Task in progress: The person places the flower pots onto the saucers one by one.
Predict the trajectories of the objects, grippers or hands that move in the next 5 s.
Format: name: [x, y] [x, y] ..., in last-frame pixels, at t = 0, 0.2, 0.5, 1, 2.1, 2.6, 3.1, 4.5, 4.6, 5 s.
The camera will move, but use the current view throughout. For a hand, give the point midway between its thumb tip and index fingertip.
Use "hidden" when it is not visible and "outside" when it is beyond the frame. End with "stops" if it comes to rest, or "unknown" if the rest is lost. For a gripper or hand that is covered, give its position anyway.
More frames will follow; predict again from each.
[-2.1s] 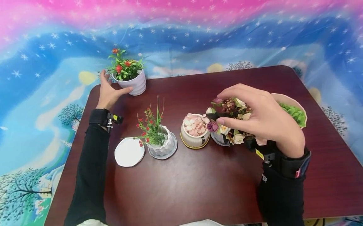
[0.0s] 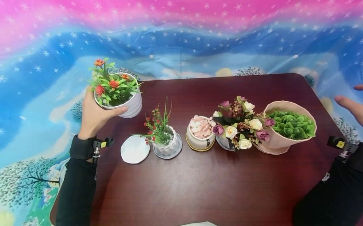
white ribbed pot with orange flowers: [120, 95] [120, 96] [121, 97] [122, 100] [120, 109] [118, 114] [119, 119] [120, 128] [119, 129] [121, 132]
left hand: [114, 93] [114, 95] [116, 96] [116, 99] [115, 110] [113, 116] [114, 120] [114, 128] [114, 129] [116, 132]

